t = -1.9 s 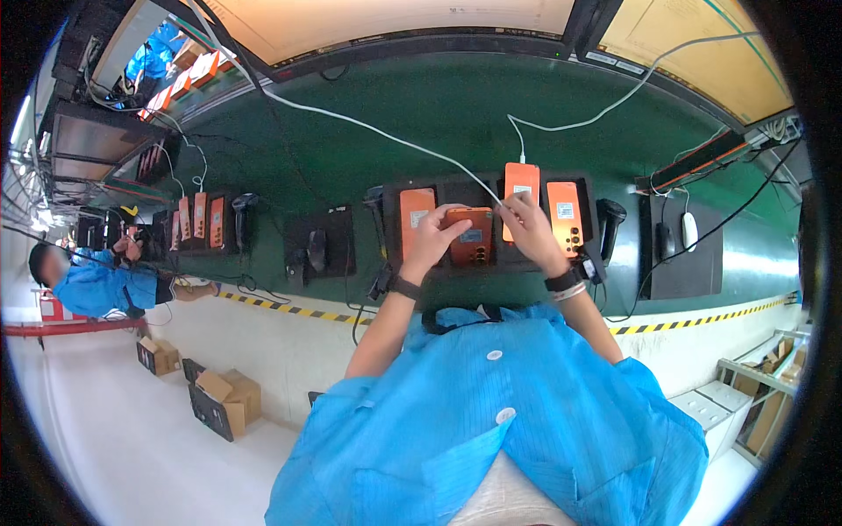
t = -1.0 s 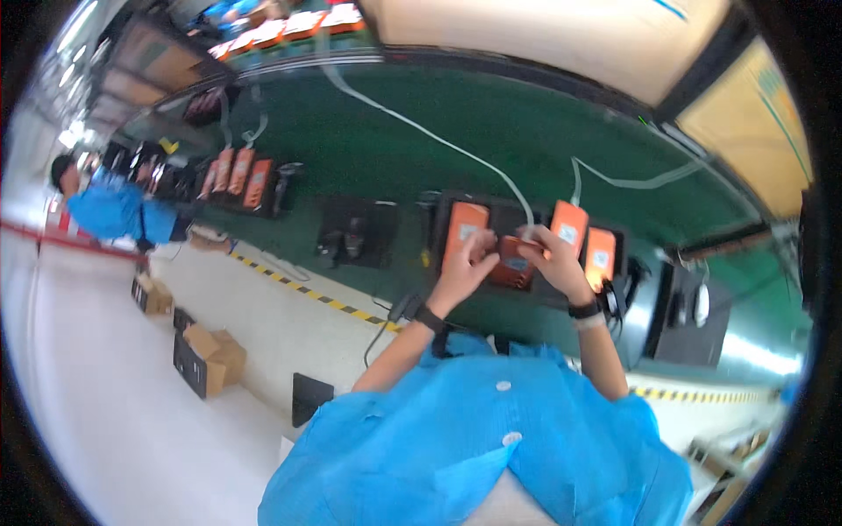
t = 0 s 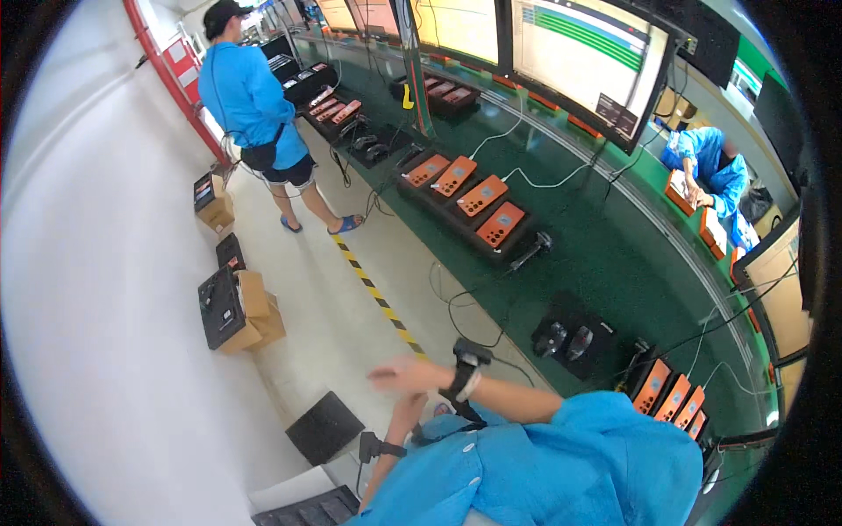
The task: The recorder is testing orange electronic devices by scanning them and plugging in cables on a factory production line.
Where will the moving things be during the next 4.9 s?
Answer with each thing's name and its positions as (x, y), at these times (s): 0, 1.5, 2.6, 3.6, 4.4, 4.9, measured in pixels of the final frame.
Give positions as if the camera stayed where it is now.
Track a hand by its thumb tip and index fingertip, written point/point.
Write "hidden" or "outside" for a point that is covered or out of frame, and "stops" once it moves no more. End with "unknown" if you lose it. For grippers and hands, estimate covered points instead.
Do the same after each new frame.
white cable: (504, 133) (504, 133) (506, 136) (485, 114) (512, 115) (512, 115)
white cable: (546, 185) (573, 217) (604, 228) stops
left hand: (423, 397)/(424, 394) (412, 201)/(414, 206) (416, 190)/(418, 193) (417, 189)/(417, 192) (414, 187)/(415, 188) (400, 186)/(402, 190)
right hand: (377, 382)/(371, 373) (535, 202)/(532, 208) (483, 183)/(492, 187) (469, 176)/(471, 183) (487, 154)/(483, 152) (512, 153)/(517, 151)

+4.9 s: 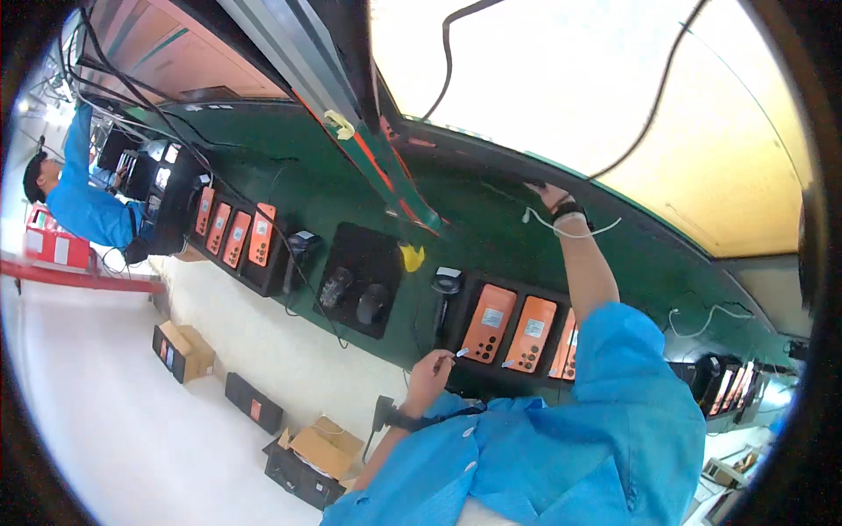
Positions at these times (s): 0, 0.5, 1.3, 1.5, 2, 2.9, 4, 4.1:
orange phone: hidden (638, 304) (609, 350) (609, 350) (609, 350) (609, 350) (623, 378) (623, 378)
orange phone: hidden (490, 238) (476, 321) stops
black tray of phones: hidden (567, 278) (549, 340) stops
white cable: (708, 320) (708, 320) (708, 320) (708, 320) (708, 320) (703, 313) (716, 371) (716, 369)
black barcode scanner: hidden hidden (626, 336) (638, 349) (619, 360) (641, 344) stops
left hand: (448, 359)/(450, 356) (462, 316)/(471, 309) (554, 347)/(555, 336) (607, 332)/(617, 302) (606, 334)/(614, 298) (578, 347)/(568, 331) (630, 370)/(631, 355) (629, 370)/(630, 353)
right hand: (537, 179)/(541, 171) (640, 340)/(641, 341) (620, 343)/(620, 341) (630, 360)/(627, 358) (608, 377)/(605, 378) (665, 319)/(663, 315) (641, 369)/(641, 359) (643, 368)/(642, 359)

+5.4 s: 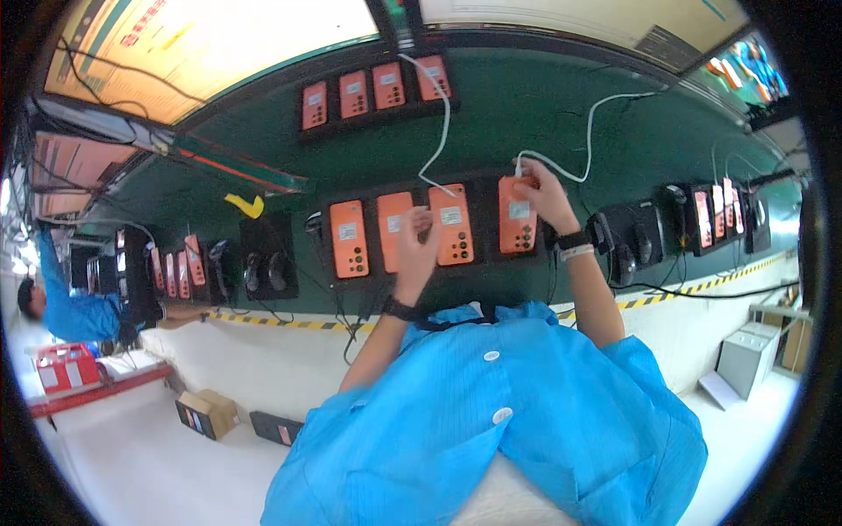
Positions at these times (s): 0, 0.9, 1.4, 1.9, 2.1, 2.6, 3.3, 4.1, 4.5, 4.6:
orange phone: (349, 239) (349, 239) (349, 239) (349, 239) (349, 239) (349, 239) (354, 249) (349, 255) (349, 221) (353, 217)
white cable: (446, 121) (446, 121) (411, 144) (420, 148) (412, 154) (437, 154) (431, 144) (398, 159) (487, 103) (487, 103)
white cable: (588, 145) (520, 137) stops
black barcode scanner: (316, 230) (315, 250) (332, 265) (333, 250) (333, 247) (323, 219) (297, 215) stops
left hand: (436, 226)/(423, 211) (330, 257)/(328, 261) (345, 278)/(344, 283) (349, 261)/(349, 272) (349, 257)/(349, 268) (333, 224)/(325, 224) (353, 234)/(351, 217) (348, 246)/(342, 230) (340, 190)/(331, 179) (349, 194)/(336, 181)
right hand: (519, 187)/(518, 160) (367, 215)/(369, 209) (368, 228)/(368, 202) (371, 223)/(371, 204) (372, 230)/(371, 210) (369, 242)/(381, 224) (380, 225)/(381, 222) (341, 238)/(343, 231) (440, 282)/(442, 272) (466, 299)/(466, 292)

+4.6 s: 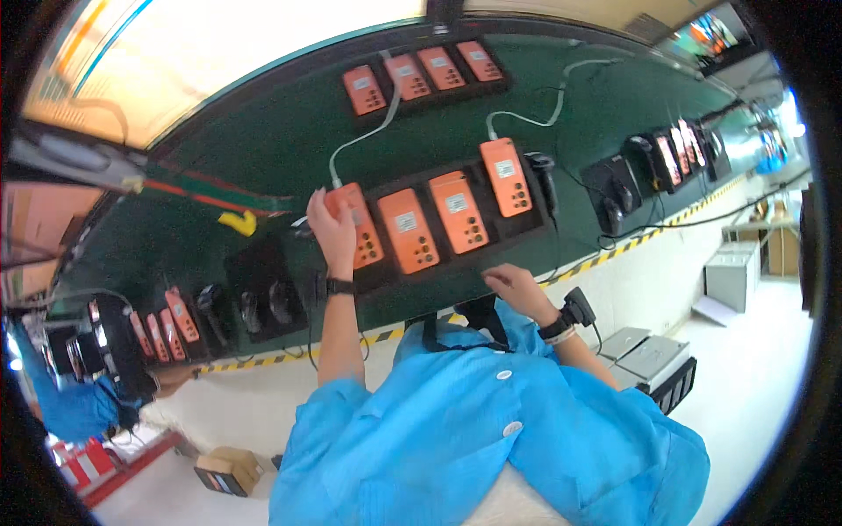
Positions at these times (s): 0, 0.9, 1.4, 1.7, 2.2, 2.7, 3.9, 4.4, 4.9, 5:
orange phone: (355, 225) (374, 221) stops
white cable: hidden (712, 107) (712, 107) (712, 107) (714, 96) (721, 104) (737, 115) stops
left hand: (344, 203)/(327, 192) (630, 291)/(627, 288) (676, 225)/(672, 223) (669, 205)/(663, 188) (655, 200)/(640, 186) (651, 204)/(640, 189) (651, 201)/(640, 192) (649, 197)/(632, 185) (648, 173)/(639, 183) (647, 175)/(638, 184)
right hand: (490, 280)/(487, 273) (634, 297)/(627, 293) (688, 233)/(681, 235) (689, 161)/(685, 160) (663, 115)/(660, 119) (669, 126)/(665, 128) (687, 155)/(686, 151) (690, 150)/(690, 140) (658, 122)/(653, 125) (661, 123)/(656, 126)

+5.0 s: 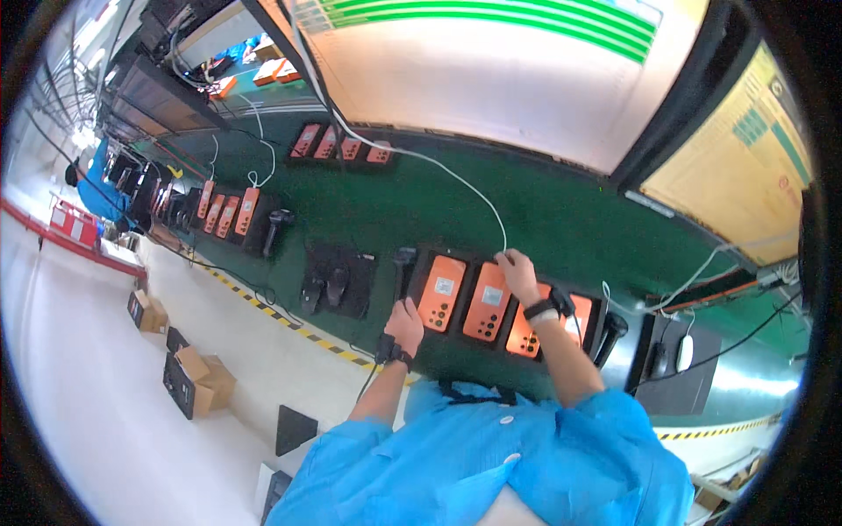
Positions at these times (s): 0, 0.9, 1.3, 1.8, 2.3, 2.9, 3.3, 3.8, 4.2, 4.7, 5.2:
orange phone: (487, 301) (476, 315) (476, 315) (476, 315) (476, 315) hidden hidden hidden hidden hidden hidden
orange phone: (379, 153) (379, 153) (379, 153) (402, 154) (563, 219) (606, 327) (581, 327) stops
orange phone: (305, 141) (305, 141) (305, 141) (321, 149) (429, 187) (459, 269) (433, 285) stops
black tray of phones: (338, 147) (338, 147) (338, 147) (360, 156) (488, 205) (531, 303) (506, 310) stops
white cable: (428, 159) (384, 162) (385, 181) stops
white cable: (678, 293) (678, 293) (678, 293) (678, 293) (678, 293) (678, 293) (678, 293) (678, 293) (678, 293) (678, 293) (671, 274)
black barcode scanner: (612, 334) (612, 334) (612, 334) (612, 334) (612, 334) (612, 334) (612, 334) (612, 357) (594, 339) (625, 330) (625, 328)
left hand: (409, 300)/(404, 306) (416, 313)/(409, 310) (389, 322)/(385, 311) (369, 335)/(372, 330) (444, 348)/(451, 346) (422, 294)/(423, 277) (441, 312)/(437, 294) (574, 315)/(573, 273) (575, 316)/(573, 273) (573, 314)/(573, 287) (568, 312)/(564, 295)
right hand: (500, 254)/(501, 259) (481, 224)/(484, 226) (434, 193)/(438, 187) (422, 169)/(423, 169) (589, 262)/(590, 264) (615, 376)/(621, 346) (608, 348)/(616, 342) (600, 367)/(597, 372) (579, 355)/(578, 362) (612, 338)/(615, 339) (597, 305)/(594, 302)

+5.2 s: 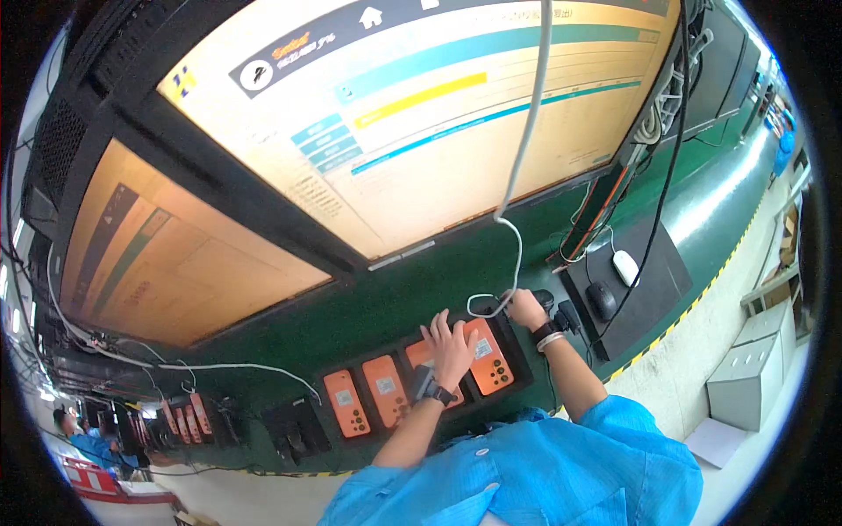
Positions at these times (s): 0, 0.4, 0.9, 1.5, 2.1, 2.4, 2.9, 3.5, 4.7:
white cable: (217, 366) (217, 366) (217, 366) (217, 366) (247, 341) (227, 361) (246, 389) (239, 370) (234, 358)
white cable: (517, 250) (505, 294) (539, 357) (524, 325) (520, 255) stops
left hand: (475, 332)/(462, 322) (487, 335)/(474, 312) (494, 352)/(473, 319) (488, 339)/(467, 311) (314, 383)/(313, 379) (314, 386)/(317, 380) (329, 395)/(337, 400) (339, 408)/(343, 422) (328, 374)/(318, 366)
right hand: (506, 300)/(502, 299) (500, 294)/(496, 297) (493, 328)/(490, 322) (485, 321)/(484, 314) (385, 381)/(374, 362) (350, 382)/(350, 376) (360, 380)/(349, 351) (362, 369)/(347, 351) (354, 388)/(359, 379)

